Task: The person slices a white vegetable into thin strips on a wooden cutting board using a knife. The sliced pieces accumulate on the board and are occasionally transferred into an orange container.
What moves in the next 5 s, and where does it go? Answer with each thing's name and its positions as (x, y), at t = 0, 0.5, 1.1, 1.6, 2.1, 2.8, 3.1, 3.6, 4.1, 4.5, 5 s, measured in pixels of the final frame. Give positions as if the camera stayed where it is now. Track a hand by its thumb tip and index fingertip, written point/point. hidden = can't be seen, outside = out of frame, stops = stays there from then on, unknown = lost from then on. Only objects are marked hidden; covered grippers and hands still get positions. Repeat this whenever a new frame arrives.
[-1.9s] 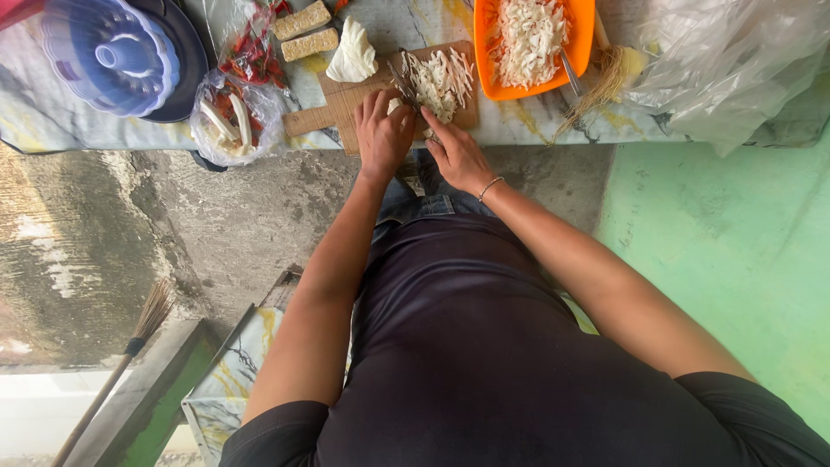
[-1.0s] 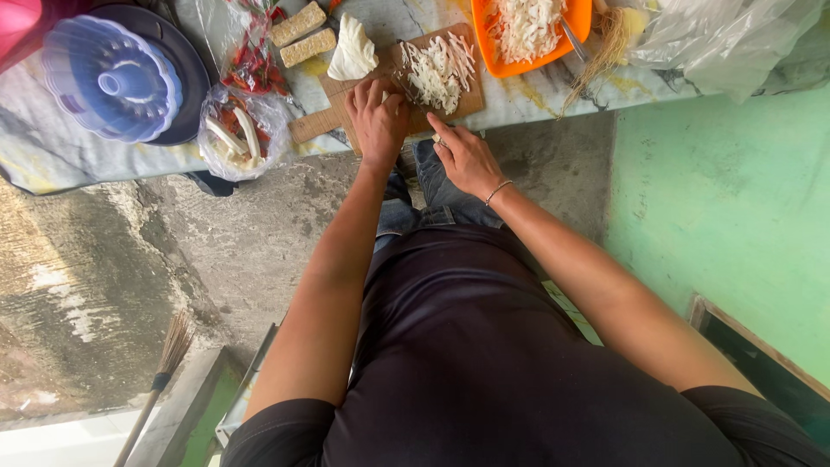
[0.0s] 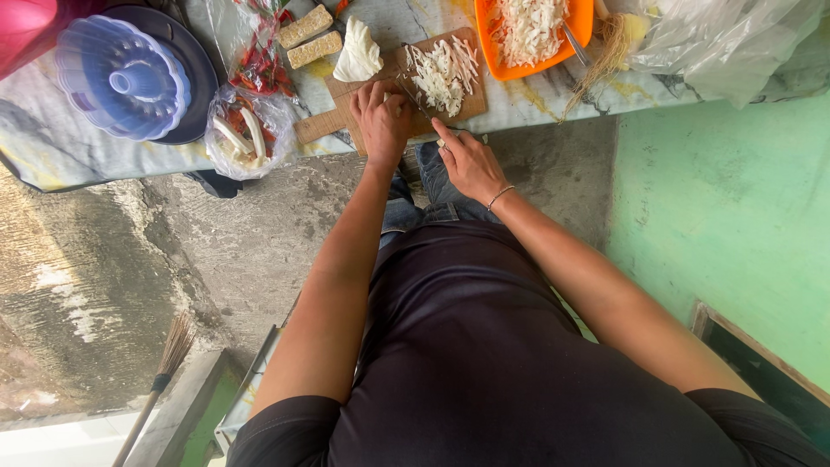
kitchen knife: (429, 119) (434, 115) (428, 108) (422, 103) (412, 114) (425, 114) (419, 119) (415, 113) (408, 112) (407, 110) (403, 96)
left hand: (405, 102)/(403, 101) (405, 106)/(403, 98) (399, 112)/(378, 90) (399, 113)/(384, 91) (399, 115)/(380, 95) (399, 107)/(396, 93) (401, 103)/(398, 90) stops
right hand: (442, 149)/(434, 115) (444, 140)/(441, 109) (433, 137)/(432, 102) (423, 125)/(426, 92) (417, 141)/(420, 106) (433, 150)/(432, 114) (427, 154)/(423, 115) (419, 153)/(419, 110) (414, 150)/(412, 106) (412, 149)/(411, 104) (411, 130)/(407, 86)

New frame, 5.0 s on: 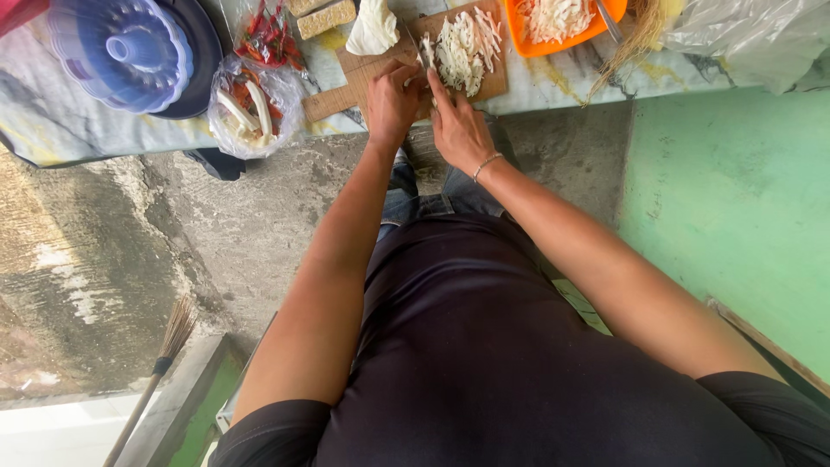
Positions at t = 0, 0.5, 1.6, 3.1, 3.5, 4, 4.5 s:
kitchen knife: (429, 77) (454, 92) (429, 89) (437, 96) (432, 85) (442, 90) (459, 83)
right hand: (435, 113)/(434, 65) (456, 130)/(461, 84) (434, 130)/(430, 88) (444, 134)/(441, 89) (437, 126)/(434, 81) (447, 124)/(447, 80) (458, 108)/(465, 64)

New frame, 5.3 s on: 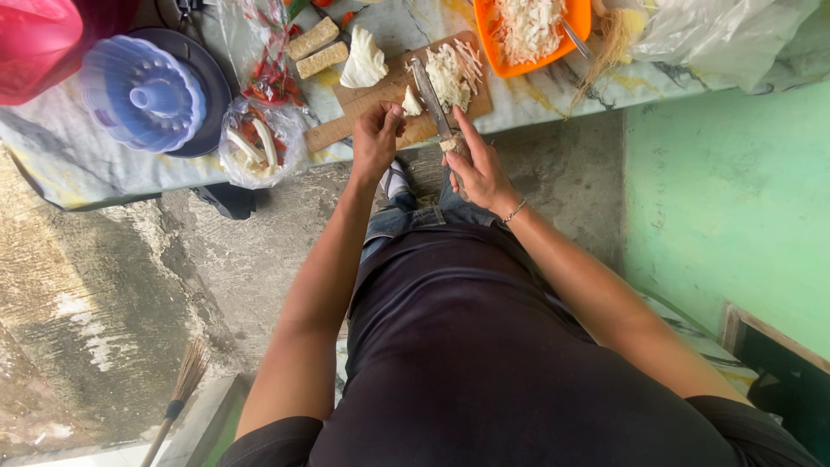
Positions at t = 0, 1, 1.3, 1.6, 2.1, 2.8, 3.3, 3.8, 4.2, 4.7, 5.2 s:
kitchen knife: (441, 125) (394, 133) (423, 126) (454, 119) (470, 118) (470, 122) (462, 129) (413, 119) (409, 124) stops
small white cabbage wedge: (411, 102) (411, 102) hidden hidden hidden hidden (399, 106) (394, 101) (392, 106) stops
left hand: (399, 104)/(402, 113) (368, 118)/(361, 92) (420, 96)/(418, 98) (424, 71)/(425, 66) (414, 62)/(417, 48) (411, 67)/(427, 51) (395, 78)/(392, 59) (392, 105)/(392, 100) stops
right hand: (446, 152)/(455, 103) (402, 154)/(411, 100) (431, 150)/(445, 98) (465, 143)/(475, 91) (479, 147)/(491, 95) (473, 151)/(490, 103) (463, 158)/(475, 107) (420, 158)/(419, 114) (418, 161)/(413, 118) stops

